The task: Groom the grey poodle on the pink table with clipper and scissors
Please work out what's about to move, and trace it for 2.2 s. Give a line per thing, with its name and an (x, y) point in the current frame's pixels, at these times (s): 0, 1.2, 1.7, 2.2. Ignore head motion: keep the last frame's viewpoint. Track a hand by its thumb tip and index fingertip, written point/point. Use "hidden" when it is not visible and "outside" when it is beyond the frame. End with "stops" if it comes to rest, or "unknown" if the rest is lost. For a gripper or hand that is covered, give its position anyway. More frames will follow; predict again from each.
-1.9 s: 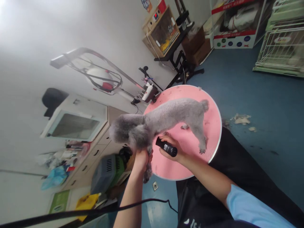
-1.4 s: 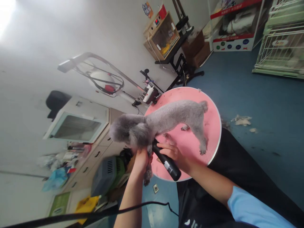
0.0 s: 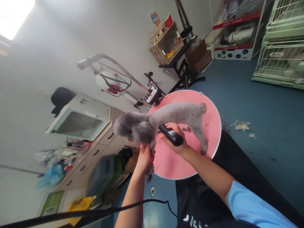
black electric clipper: (171, 135) (162, 142) (166, 143) (174, 124)
left hand: (150, 142)/(151, 149) (143, 153)/(145, 161) (149, 166)/(150, 175) (159, 164)/(161, 173)
right hand: (162, 139)/(165, 133) (161, 137)/(163, 141) (164, 140)/(165, 141) (165, 134)/(169, 129)

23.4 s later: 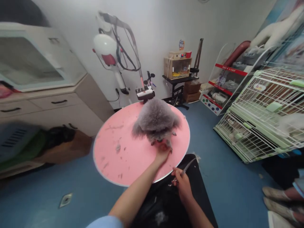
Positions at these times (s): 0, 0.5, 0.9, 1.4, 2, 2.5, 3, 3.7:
curved metal grooming scissors: (182, 173) (172, 162) (173, 173) (161, 174) (169, 163) (173, 162) (175, 163) (172, 170)
grey poodle: (157, 120) (154, 122) (149, 125) (143, 124) (143, 122) (145, 121) (145, 121) (141, 125)
left hand: (170, 146)/(169, 150) (164, 155)/(165, 160) (153, 162)/(154, 169) (141, 173)/(144, 179) (146, 173)/(143, 181) (148, 173)/(147, 181) (149, 172)/(148, 180) (149, 172)/(145, 183)
right hand: (175, 169)/(173, 169) (166, 160)/(164, 165) (171, 180)/(167, 169) (161, 181)/(155, 168) (177, 164)/(167, 158) (183, 161)/(172, 155) (187, 161)/(177, 154) (181, 169)/(175, 167)

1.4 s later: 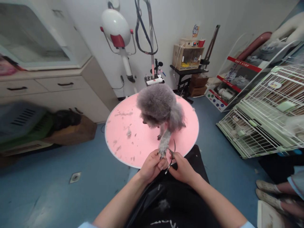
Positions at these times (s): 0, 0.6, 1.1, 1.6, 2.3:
curved metal grooming scissors: (172, 159) (180, 150) (184, 149) (188, 150) (183, 157)
right hand: (171, 165)/(166, 154) (188, 152)/(178, 145) (194, 150)/(184, 143) (200, 149)/(189, 142) (192, 156)/(185, 154)

